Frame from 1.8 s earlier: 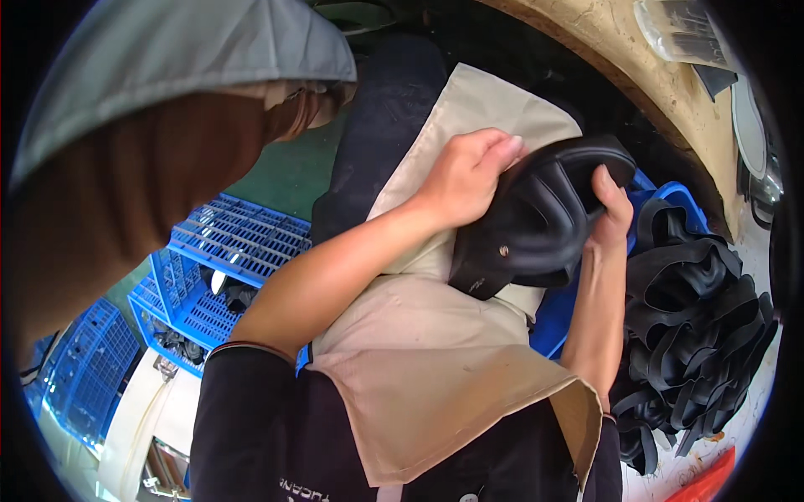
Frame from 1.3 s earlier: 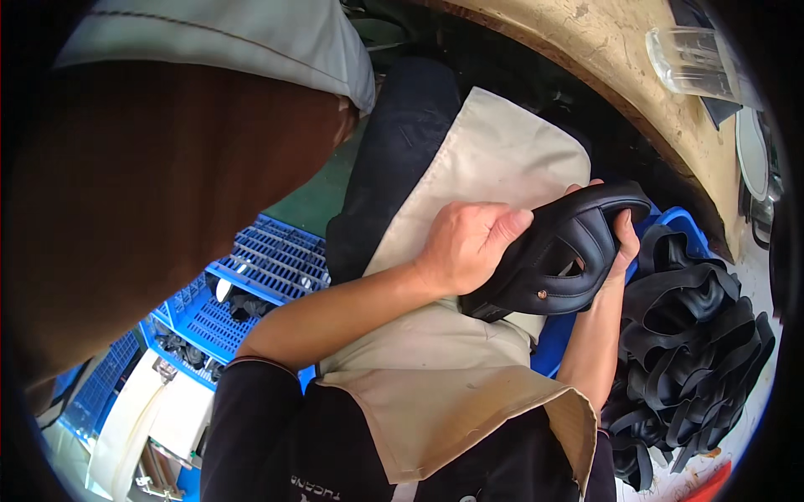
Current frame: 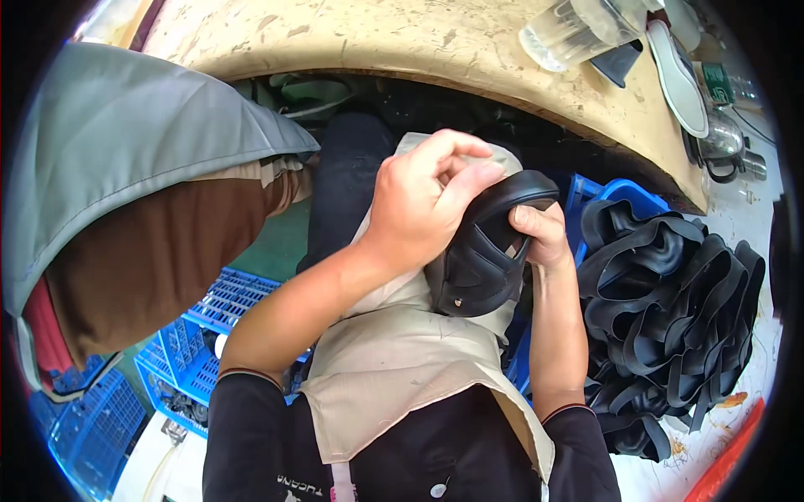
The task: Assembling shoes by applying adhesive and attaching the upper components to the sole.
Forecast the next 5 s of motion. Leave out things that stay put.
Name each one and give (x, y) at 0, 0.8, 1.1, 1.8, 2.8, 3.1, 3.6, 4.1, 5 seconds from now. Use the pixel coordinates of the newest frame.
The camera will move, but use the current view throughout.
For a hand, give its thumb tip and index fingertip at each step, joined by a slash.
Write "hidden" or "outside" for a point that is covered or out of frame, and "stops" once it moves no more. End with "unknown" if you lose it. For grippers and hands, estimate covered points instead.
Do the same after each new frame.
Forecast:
black wedge sandal: (487, 245) (476, 235) (431, 295) (465, 238) (435, 203) (384, 205) (354, 213) (377, 207) (359, 186)
left hand: (483, 166)/(483, 171) (456, 139)/(464, 163) (407, 90)/(423, 115) (450, 141)/(457, 158) (399, 101)/(423, 125) (322, 127)/(377, 127) (289, 159)/(330, 151) (374, 170)/(369, 178) (332, 160)/(321, 133)
right hand: (510, 217)/(486, 190) (490, 192)/(468, 178) (441, 278)/(421, 266) (476, 187)/(459, 187) (528, 168)/(485, 164) (437, 210)/(409, 211) (383, 221)/(373, 230) (387, 236)/(410, 249) (361, 232)/(374, 192)

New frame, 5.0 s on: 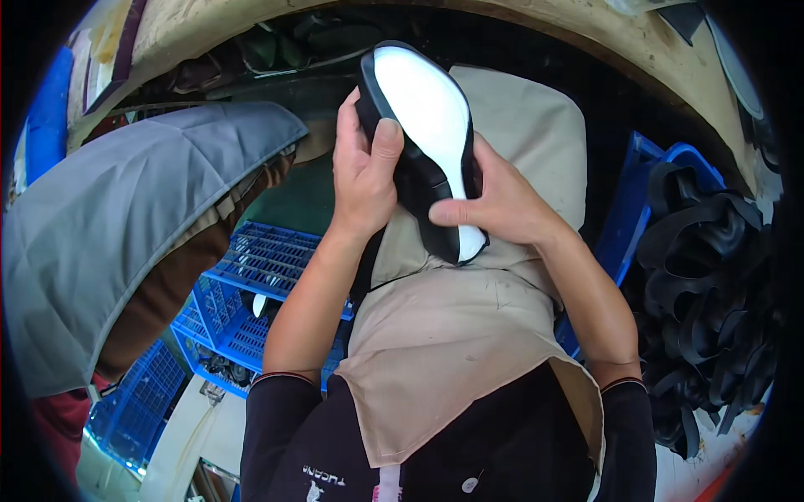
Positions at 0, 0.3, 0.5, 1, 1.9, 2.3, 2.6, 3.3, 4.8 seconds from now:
black wedge sandal: (427, 151) (436, 169) (435, 167) (494, 168) (559, 207) (650, 142) (657, 140) (617, 197) (601, 213)
left hand: (394, 120)/(372, 85) (413, 153)/(403, 121) (322, 116)/(386, 92) (453, 102)/(435, 87) (540, 194)/(493, 155) (590, 235)/(542, 222) (599, 211)/(567, 183) (570, 198)/(553, 135) (565, 131)/(572, 169)
right hand: (433, 208)/(442, 155) (445, 227)/(449, 179) (448, 231)/(455, 172) (555, 160)/(550, 132) (608, 243)/(620, 238) (690, 261)/(703, 268) (701, 233)/(714, 230) (674, 231)/(680, 230) (618, 205)/(610, 149)

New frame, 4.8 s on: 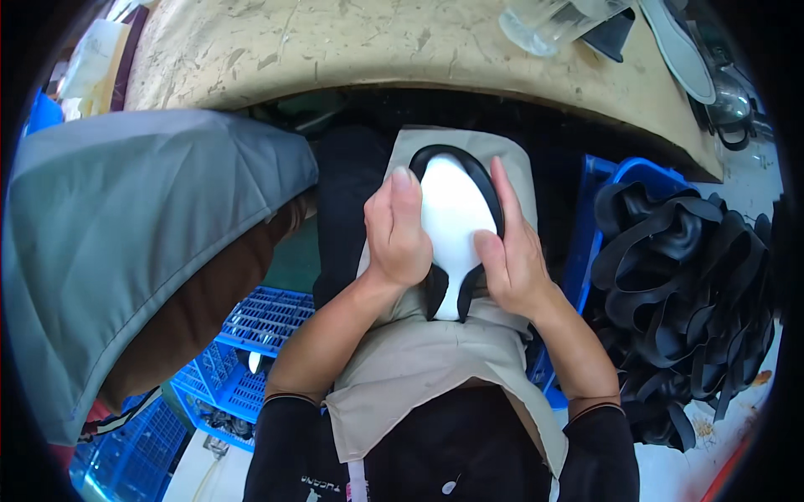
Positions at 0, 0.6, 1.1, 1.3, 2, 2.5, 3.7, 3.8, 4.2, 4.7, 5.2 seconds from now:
black wedge sandal: (455, 228) (433, 254) (442, 172) (416, 229) (356, 215) (390, 232) (426, 267) (418, 269) (410, 263) (397, 256) (392, 253)
left hand: (392, 173)/(426, 199) (396, 189)/(376, 235) (286, 221)/(325, 191) (315, 159)/(359, 135) (290, 153)/(329, 143) (344, 181)/(371, 159) (367, 182)/(426, 196) (360, 186)/(417, 190) (376, 211)/(391, 173) (370, 224)/(355, 173) (389, 250)/(354, 185)
right hand: (465, 217)/(460, 171) (444, 197)/(414, 126) (562, 122)/(510, 104) (438, 116)/(400, 137) (357, 217)/(362, 181) (391, 237)/(396, 226) (419, 231)/(392, 186) (413, 228)/(388, 187) (405, 213)/(395, 172) (396, 219)/(389, 179) (400, 252)/(395, 208)

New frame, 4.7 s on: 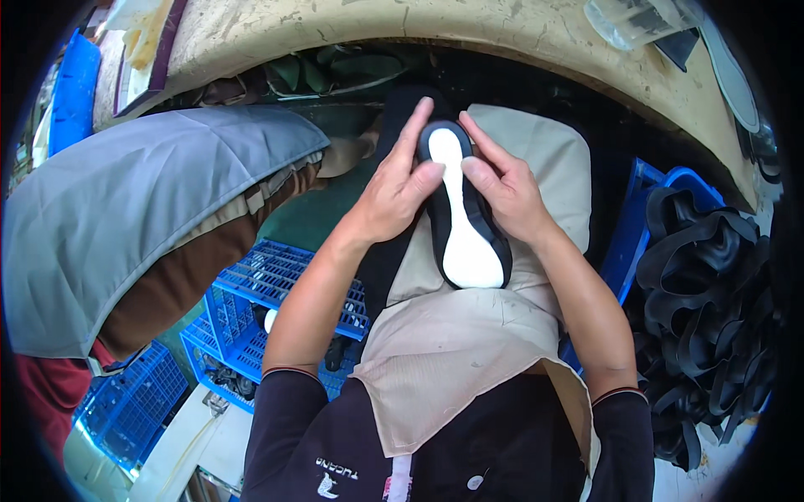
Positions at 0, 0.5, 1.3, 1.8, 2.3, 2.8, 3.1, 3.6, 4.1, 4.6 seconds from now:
black wedge sandal: (462, 211) (451, 210) (417, 138) (393, 166) (522, 79) (499, 237) (485, 228) (485, 213) (476, 223) (480, 292)
left hand: (437, 168)/(425, 108) (449, 205)/(416, 126) (332, 112)/(340, 77) (314, 128)/(341, 134) (604, 308)/(612, 265) (450, 157)/(434, 127) (453, 173)/(431, 141) (441, 147)/(412, 125) (443, 217)/(519, 205) (454, 249)/(537, 286)
right hand: (468, 168)/(462, 123) (462, 209)/(459, 160) (504, 215)/(511, 162) (444, 192)/(456, 163) (636, 220)/(554, 139) (525, 263)/(514, 226) (499, 246)/(490, 232) (499, 251)/(496, 227) (597, 244)/(624, 120) (569, 159)/(540, 123)

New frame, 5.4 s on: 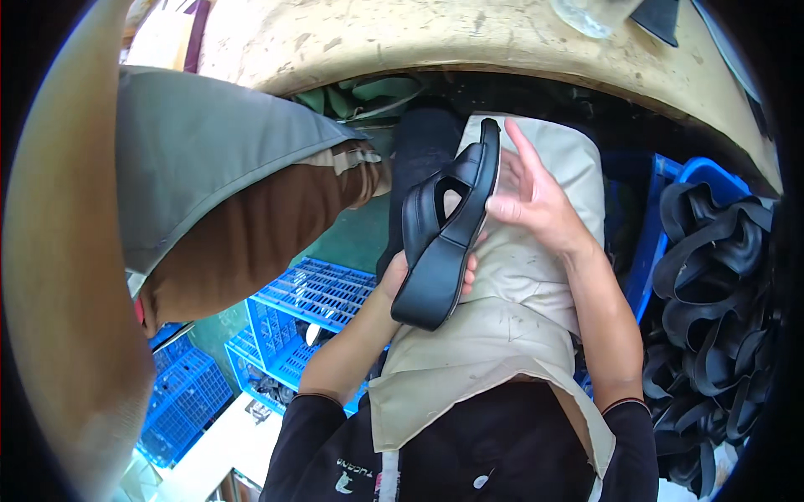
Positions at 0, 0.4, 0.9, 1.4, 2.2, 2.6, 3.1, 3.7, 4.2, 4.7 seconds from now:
black wedge sandal: (448, 226) (415, 216) (424, 212) (311, 360) hidden hidden hidden hidden hidden hidden
insole with dark wrap: (656, 19) (656, 19) (656, 19) (656, 19) hidden (447, 163) (419, 213) (367, 222) (348, 226) (464, 194)
white wedge sole: hidden hidden hidden hidden hidden hidden hidden (527, 240) (595, 254) (555, 224)
left hand: (429, 232)/(477, 237) (406, 224)/(448, 227) (410, 224)/(441, 229) (307, 364)/(305, 366) unknown
right hand: (481, 203)/(497, 126) (424, 251)/(462, 159) (467, 209)/(484, 148) (576, 90)/(572, 73) unknown

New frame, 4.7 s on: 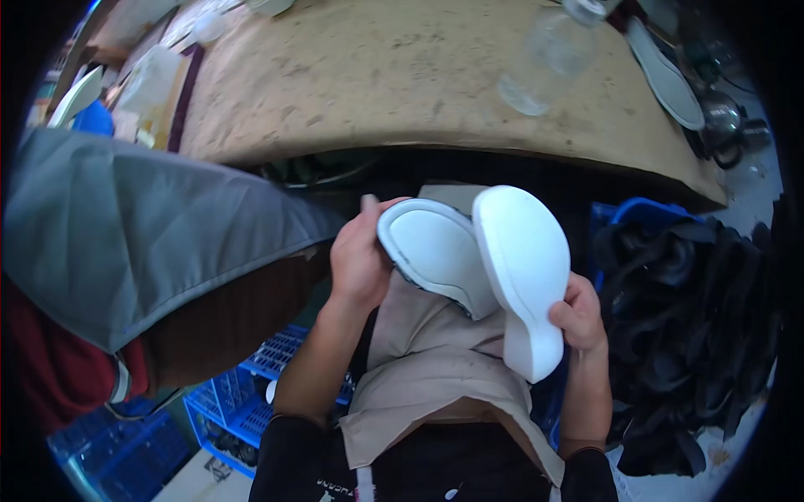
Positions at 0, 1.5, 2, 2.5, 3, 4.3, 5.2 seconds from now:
insole with dark wrap: (437, 255) (462, 254) (477, 304) (508, 244) (484, 286) (435, 274) (417, 278)
white wedge sole: (524, 276) (467, 307) (459, 349) (595, 334) (555, 302) (475, 263) (458, 265)
left hand: (360, 198)/(406, 202) (397, 257)/(435, 257) (442, 355)/(469, 303) (426, 400)/(428, 302) (466, 245)/(485, 221) (426, 204)/(447, 205) (408, 208)/(429, 204)
right hand: (549, 313)/(528, 279) (483, 328)/(488, 309) (480, 355)/(499, 335) (702, 371)/(648, 240) (577, 340)/(542, 262) (484, 287)/(470, 254) (461, 312)/(454, 234)

